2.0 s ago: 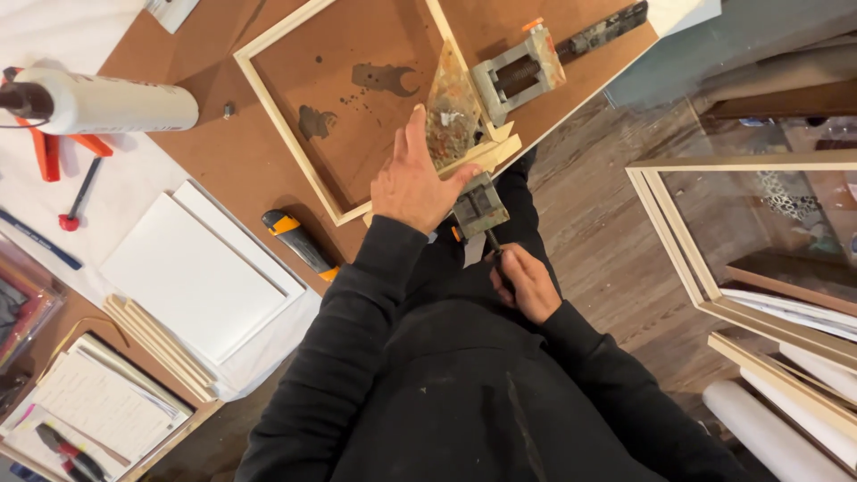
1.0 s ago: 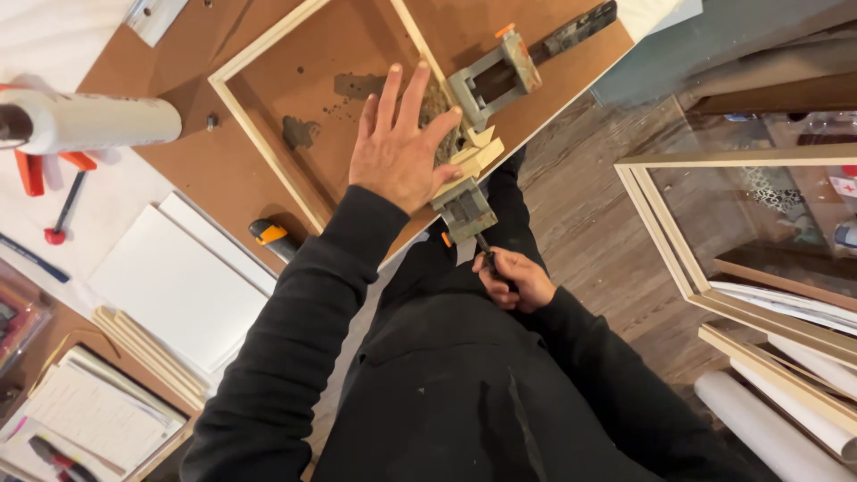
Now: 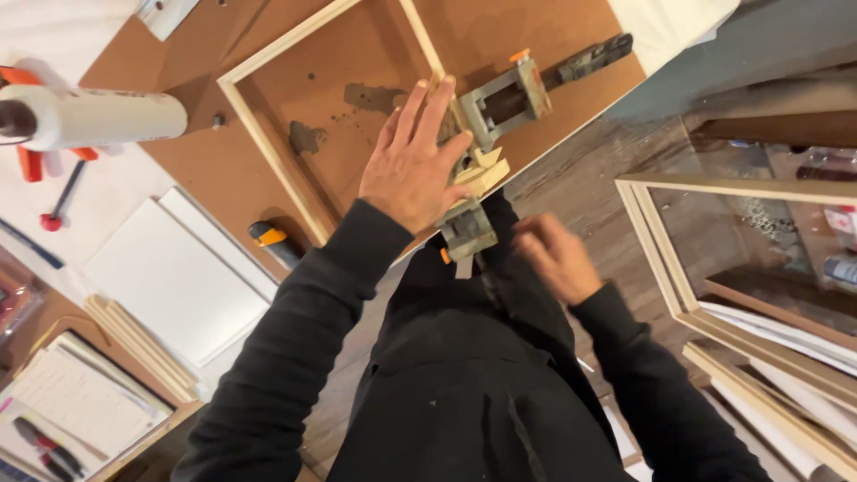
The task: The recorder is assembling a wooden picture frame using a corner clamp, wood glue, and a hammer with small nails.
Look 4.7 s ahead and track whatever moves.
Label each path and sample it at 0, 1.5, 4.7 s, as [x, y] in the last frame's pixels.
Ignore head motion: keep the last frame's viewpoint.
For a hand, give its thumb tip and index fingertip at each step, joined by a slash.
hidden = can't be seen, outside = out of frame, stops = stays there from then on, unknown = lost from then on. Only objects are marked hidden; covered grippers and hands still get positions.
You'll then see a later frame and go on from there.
light wooden picture frame: [351, 118] [364, 101] [405, 85]
metal corner clamp: [455, 138] [480, 117] [499, 105]
left hand: [472, 192]/[465, 130] [460, 75]/[454, 73] [395, 211]/[353, 187]
right hand: [524, 237]/[522, 230] [593, 88]/[600, 49] unknown

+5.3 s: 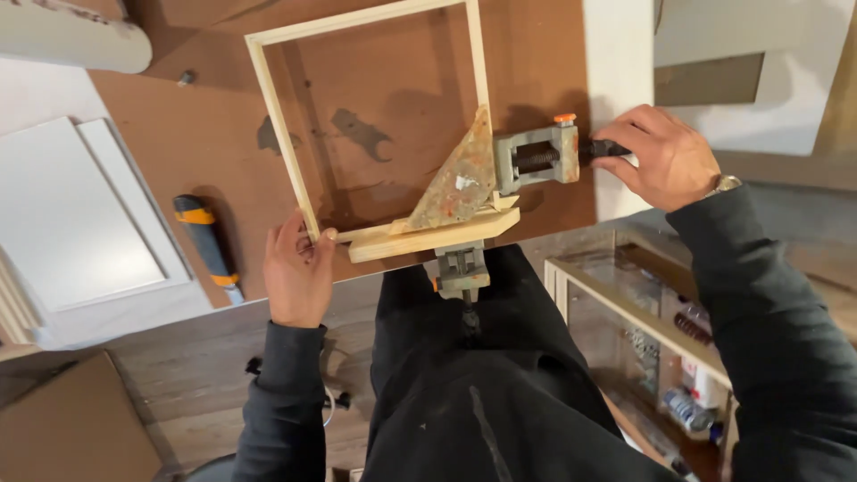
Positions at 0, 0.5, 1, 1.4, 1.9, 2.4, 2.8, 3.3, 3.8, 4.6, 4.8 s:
light wooden picture frame: [378, 123] [464, 90] [464, 69] [459, 74] [469, 74] [463, 77] [462, 76] [471, 81] [465, 75] [449, 69] [450, 73]
metal corner clamp: [463, 183] [536, 143] [537, 123] [531, 125] [557, 145] [540, 140] [572, 124] stops
mitred wooden spacer strip: [435, 237] [515, 200] [525, 193] [525, 193] [525, 193] [525, 193] [525, 193] [516, 197] [492, 201] [476, 195] [476, 197]
left hand: [328, 231]/[305, 207] [431, 192]/[390, 159] [552, 155]/[506, 86] [550, 156]/[508, 91] [476, 182]/[465, 180] [457, 195]/[453, 190] [459, 192]/[453, 190] [463, 192]/[454, 192] [457, 189]/[451, 185] [450, 187]/[444, 182] [451, 188]/[444, 183]
right hand: [598, 161]/[602, 132] [673, 113]/[685, 83] [675, 93]/[680, 80] [663, 99]/[674, 82] [598, 278]/[588, 264] [526, 294]/[533, 307] [536, 279]/[579, 264] [533, 209]/[611, 169] [536, 212]/[592, 166] [559, 212]/[611, 151] [580, 208]/[621, 151]

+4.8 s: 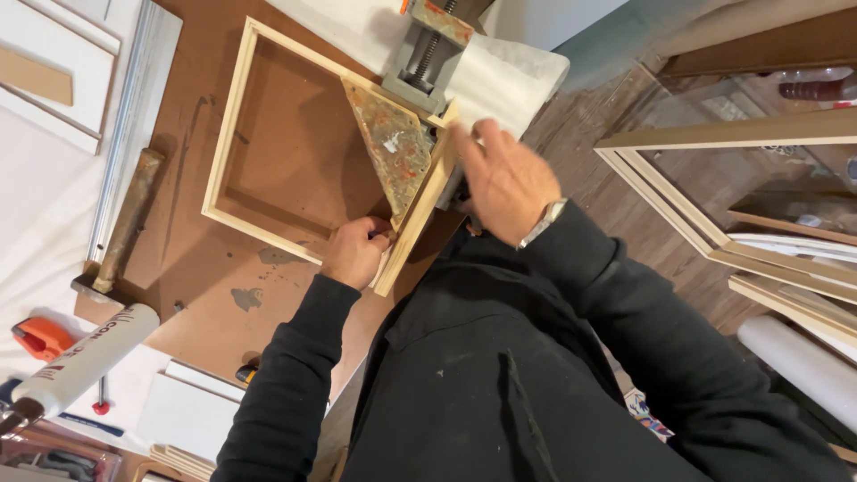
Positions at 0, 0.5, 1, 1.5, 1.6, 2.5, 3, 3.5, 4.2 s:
light wooden picture frame: [319, 157] [318, 158] [296, 164] [298, 164] [299, 162] [300, 169] [300, 169] [313, 164] [328, 148]
metal corner clamp: [394, 143] [394, 143] [378, 144] [372, 157] [374, 152] [385, 138] stops
left hand: [389, 232]/[387, 227] [386, 234]/[383, 228] [364, 250]/[373, 244] [363, 251]/[371, 245] [364, 251]/[372, 244] [367, 247]/[369, 242] [368, 246]/[368, 240] [377, 240]/[376, 233] [377, 232]/[377, 227]
right hand: [474, 185]/[459, 121] [473, 199]/[467, 146] [524, 244]/[534, 203] [508, 247]/[521, 239] [507, 248]/[521, 236] [469, 143]/[461, 92] [478, 151]/[478, 115] [456, 133]/[470, 116] [547, 116]/[564, 137]

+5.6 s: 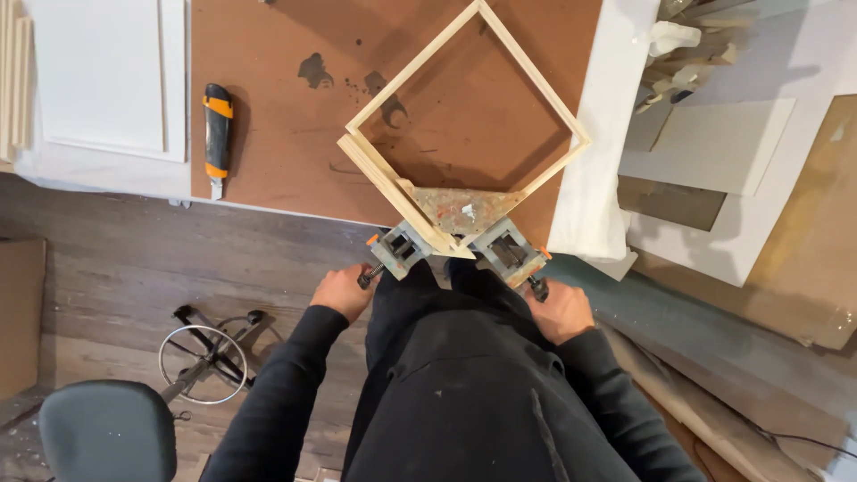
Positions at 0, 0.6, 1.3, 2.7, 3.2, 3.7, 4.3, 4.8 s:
light wooden picture frame: [466, 127] [478, 105] [509, 104] [514, 96] [495, 77] stops
metal corner clamp: [467, 214] [472, 185] [497, 189] [502, 182] [506, 143] stops
wooden-handled hammer: outside outside outside [552, 41] [517, 257] [541, 239] [550, 224] [557, 258]
mitred wooden spacer strip: [398, 198] [407, 162] [428, 161] [434, 161] [429, 124] stops
small nail: hidden hidden hidden hidden hidden [456, 272] [471, 260] [505, 168]
left hand: [376, 280]/[371, 274] [365, 247]/[351, 237] outside [387, 250]/[391, 244] [395, 259]/[401, 254] [441, 271]/[451, 263] [461, 259]/[467, 250] [490, 176]/[481, 180]
right hand: [526, 289]/[542, 297] [510, 275]/[529, 270] [560, 304]/[580, 297] [501, 52]/[521, 63] [447, 288]/[461, 300] [463, 283]/[482, 294] [474, 269]/[491, 279] [484, 287]/[499, 303]

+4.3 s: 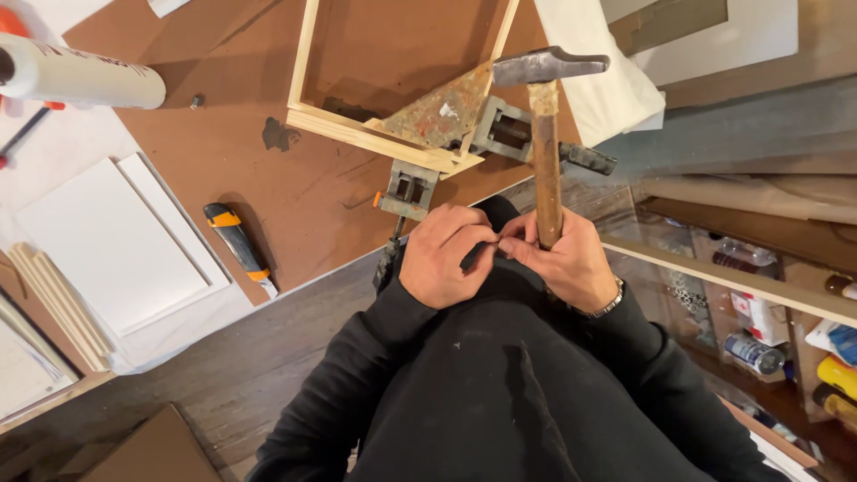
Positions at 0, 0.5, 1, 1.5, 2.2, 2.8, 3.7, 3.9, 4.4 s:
wooden-handled hammer: [546, 154] [573, 178] [574, 203] [540, 218] [517, 216] [568, 247] [509, 237] [502, 237] [499, 231]
small nail: [498, 241] [471, 134] [476, 132] [476, 134] [473, 136] [467, 150] hidden hidden hidden
left hand: [489, 245]/[490, 236] [462, 149]/[457, 159] [469, 142]/[465, 152] [462, 153]/[466, 155] [463, 152]/[465, 152] [433, 184]/[425, 174] [408, 250]/[410, 261] [410, 248]/[412, 257] [412, 246]/[413, 254]
right hand: [506, 244]/[527, 243] [525, 252]/[547, 257] [529, 264]/[551, 270] [539, 256]/[551, 254] [517, 255]/[534, 251] [549, 288]/[557, 285] [507, 303]/[522, 262] [502, 302]/[512, 264] [502, 295]/[510, 256]

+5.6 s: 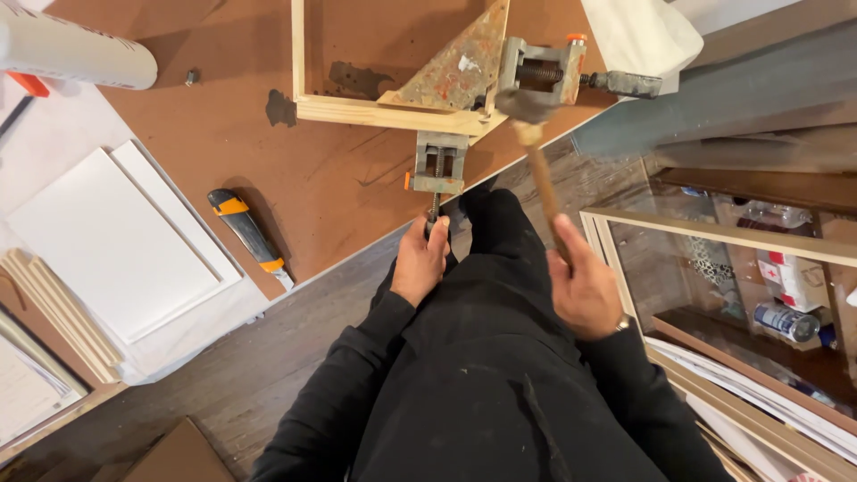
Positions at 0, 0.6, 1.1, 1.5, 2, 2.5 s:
light wooden picture frame: [399, 24] [399, 24] [399, 24] [399, 24] [399, 24] [423, 37]
metal corner clamp: [465, 67] [465, 67] [465, 67] [465, 67] [482, 82] [470, 113]
wooden-handled hammer: [545, 190] [531, 189] [489, 205] [323, 208] [331, 232] [330, 247]
mitred wooden spacer strip: [396, 119] [396, 119] [396, 119] [396, 119] [396, 119] [409, 149]
left hand: [446, 220]/[444, 234] [444, 219]/[440, 234] [432, 236]/[412, 227] [348, 217]/[320, 192] [350, 243]/[328, 239] [444, 254]/[421, 249]
right hand: [551, 252]/[563, 217] [541, 242]/[552, 205] [516, 266]/[531, 217] [472, 264]/[456, 234] [642, 113]/[652, 94] [605, 157]/[616, 136]

